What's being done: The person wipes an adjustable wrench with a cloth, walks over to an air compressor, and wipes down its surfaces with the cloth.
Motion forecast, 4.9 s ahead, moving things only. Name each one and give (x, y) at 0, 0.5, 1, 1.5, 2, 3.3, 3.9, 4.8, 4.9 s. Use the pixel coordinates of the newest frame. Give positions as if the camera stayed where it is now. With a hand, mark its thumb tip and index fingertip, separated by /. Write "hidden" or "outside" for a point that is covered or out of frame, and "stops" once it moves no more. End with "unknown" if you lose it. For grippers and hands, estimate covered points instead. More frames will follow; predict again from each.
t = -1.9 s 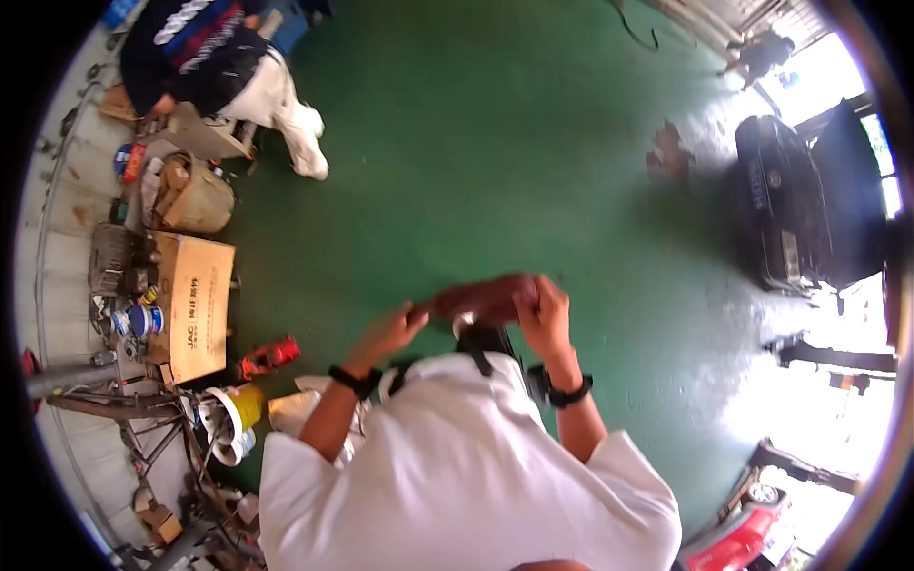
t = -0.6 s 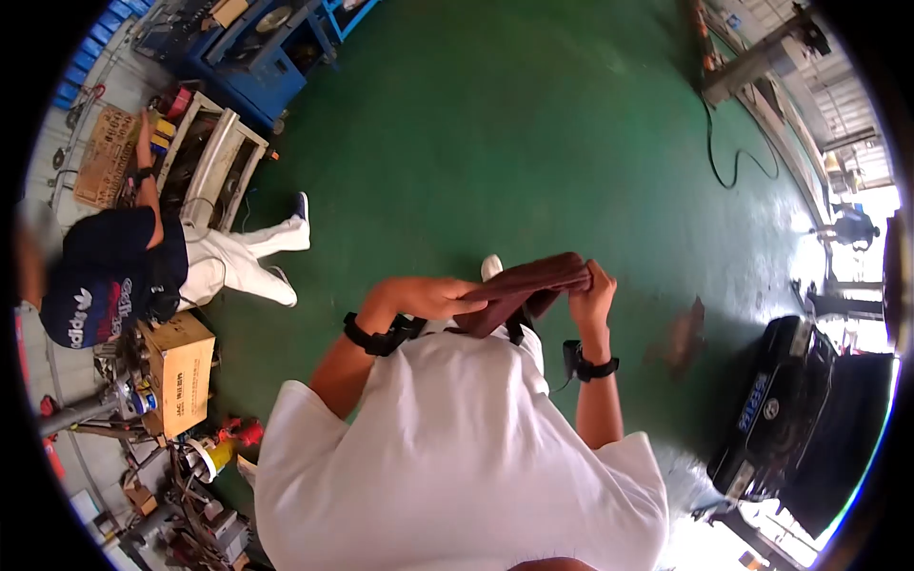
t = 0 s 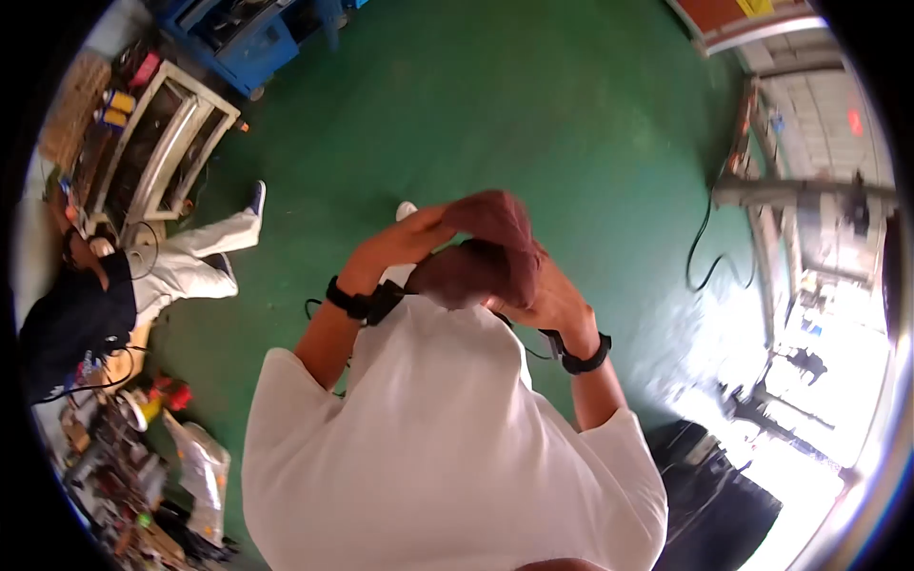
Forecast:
maroon cloth: (493, 246) (493, 21) outside outside outside outside outside outside outside
left hand: (457, 232)/(484, 215) (471, 54)/(484, 24) outside outside outside outside outside stops
right hand: (478, 317)/(473, 242) (503, 20)/outside outside outside outside outside outside outside outside

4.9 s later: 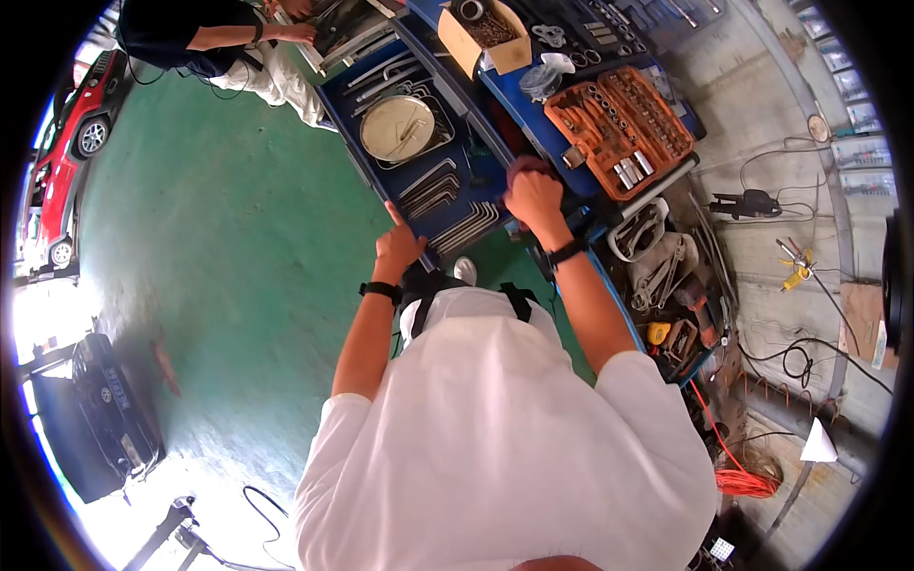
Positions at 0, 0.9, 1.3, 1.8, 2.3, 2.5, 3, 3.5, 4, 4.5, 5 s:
maroon cloth: (526, 173) (531, 175) (512, 182) (414, 240) (378, 179) (319, 111) (329, 107) (344, 140) (347, 123) (346, 136) (351, 150)
left hand: (424, 241)/(384, 205) (404, 234)/(384, 196) (395, 235)/(392, 192) (395, 257)/(415, 232) (364, 191)/(368, 165) (307, 121)/(302, 110) (339, 125)/(333, 110) (352, 173)/(346, 158) (350, 113)/(328, 114) (357, 143)/(345, 139) (361, 171)/(346, 150)
right hand: (514, 192)/(521, 192) (510, 186)/(522, 190) (480, 183)/(495, 193) (398, 266)/(407, 256) (419, 255)/(427, 231) (421, 265)/(428, 247) (435, 266)/(425, 249) stops

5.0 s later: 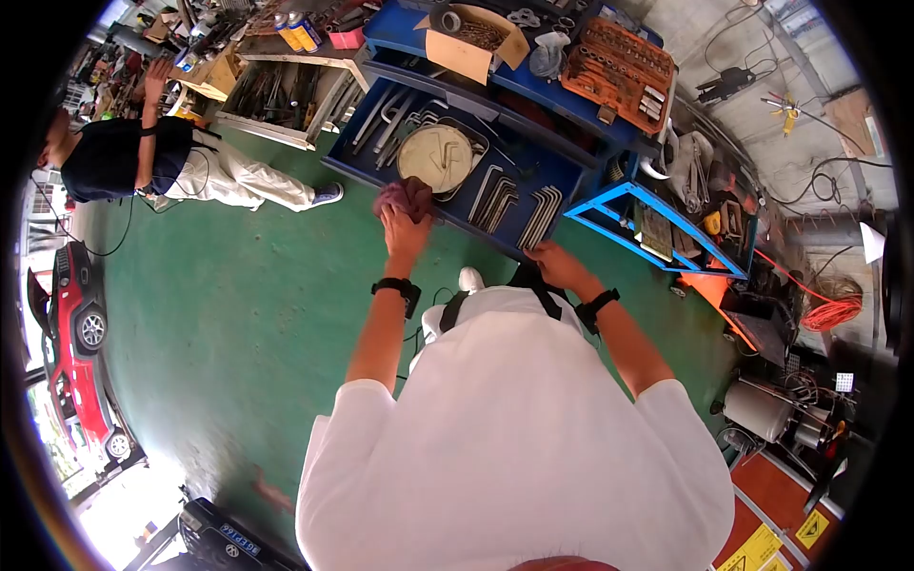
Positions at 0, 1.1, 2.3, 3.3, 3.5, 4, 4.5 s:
maroon cloth: (404, 198) (553, 256) (677, 119) (673, 86) (672, 118) (675, 76) (669, 105)
left hand: (425, 213)/(399, 201) (571, 279)/(561, 274) (646, 126)/(639, 110) (617, 120)/(608, 110) stops
right hand: (543, 265)/(525, 253) (587, 280)/(583, 264) (673, 125)/(674, 111) (669, 90)/(672, 80) (668, 117)/(669, 102) (670, 78)/(674, 68) (664, 105)/(667, 90)

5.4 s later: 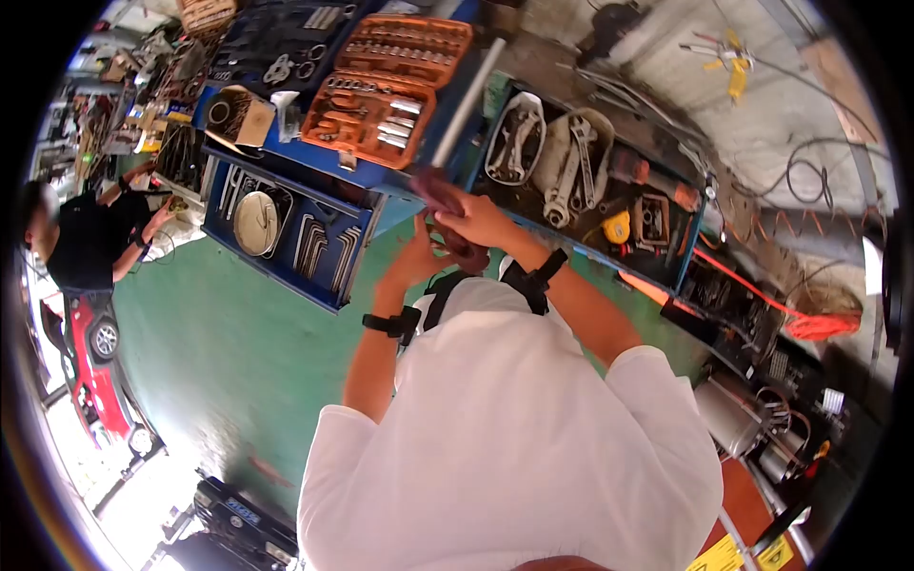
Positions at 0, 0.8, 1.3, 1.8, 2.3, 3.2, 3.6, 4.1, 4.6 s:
maroon cloth: (450, 221) (635, 287) (609, 260) (591, 271) (536, 253) (454, 196) (462, 189) (481, 216) (575, 233)
silver adjustable wrench: (586, 158) (586, 158) (586, 158) (586, 158) (586, 158) (586, 158) (586, 158) (583, 163) (643, 191)
left hand: (458, 254)/(436, 214) (487, 230)/(475, 194) (485, 233)/(476, 201) (512, 260)/(509, 224) (537, 269)/(530, 233) (479, 201)/(468, 190) (478, 187)/(472, 171) (493, 223)/(468, 217) (565, 221)/(562, 199)
right hand: (440, 213)/(439, 179) (636, 283)/(641, 273) (608, 269)/(618, 258) (588, 270)/(594, 254) (554, 256)/(551, 247) (578, 229)/(584, 217) (579, 187)/(595, 175) (591, 186)/(589, 188) (658, 229)/(661, 225)

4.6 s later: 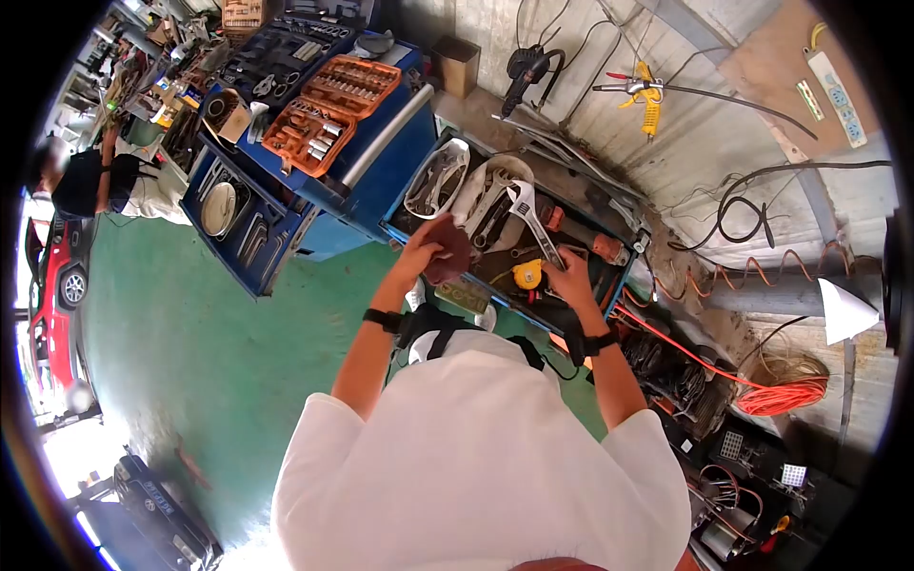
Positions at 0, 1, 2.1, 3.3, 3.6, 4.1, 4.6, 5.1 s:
maroon cloth: (447, 250) (497, 299) (480, 314) (332, 187) (275, 137) (279, 169) (279, 164) (363, 231)
silver adjustable wrench: (534, 224) (522, 292) (505, 296) (510, 209) (509, 200) (503, 206) (493, 198) (494, 198)
left hand: (437, 237)/(438, 218) (507, 293)/(504, 279) (494, 297)/(484, 286) (341, 202)/(317, 176) (287, 152)/(268, 131) (289, 185)/(274, 170) (282, 175)/(265, 168) (360, 232)/(358, 222)
right hand: (545, 261)/(552, 259) (551, 320)/(558, 317) (532, 323)/(547, 327) (494, 239)/(504, 233) (490, 224)/(513, 221) (479, 228)/(494, 232) (472, 219)/(494, 216) (411, 238)/(425, 214)

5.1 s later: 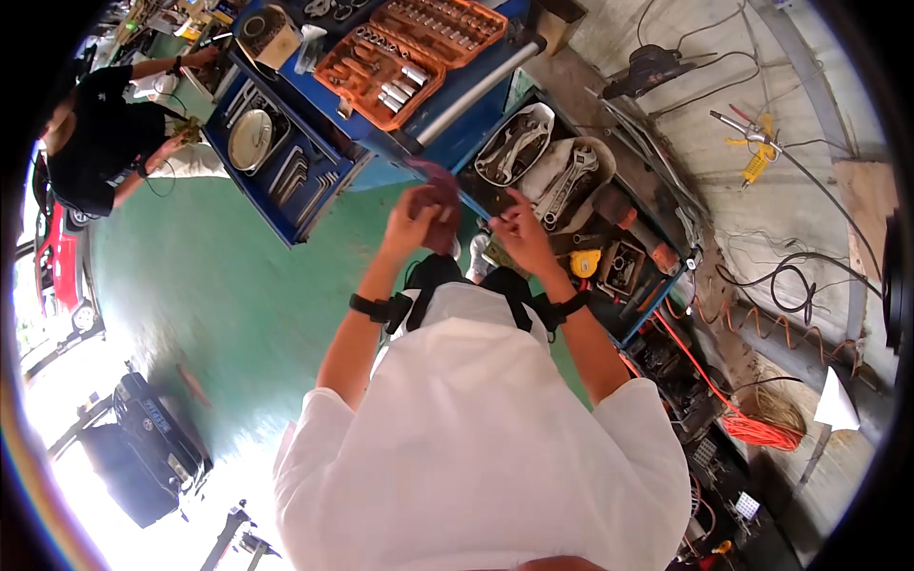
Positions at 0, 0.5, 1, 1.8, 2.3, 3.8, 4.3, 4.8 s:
maroon cloth: (437, 204) (482, 146) (458, 92) (450, 111) (423, 165) (457, 188) (402, 162) (403, 157)
left hand: (434, 206)/(431, 192) (452, 185)/(444, 156) (406, 150)/(395, 140) (412, 155)/(399, 150) (439, 217)/(422, 180) (451, 222)/(461, 195) (403, 185)/(395, 160) (403, 159)/(417, 153)
right hand: (493, 224)/(509, 196) (487, 144)/(509, 109) (436, 107)/(462, 73) (423, 119)/(466, 89) (418, 193)/(422, 154) (466, 185)/(469, 152) (393, 151)/(396, 139) (395, 145)/(402, 133)

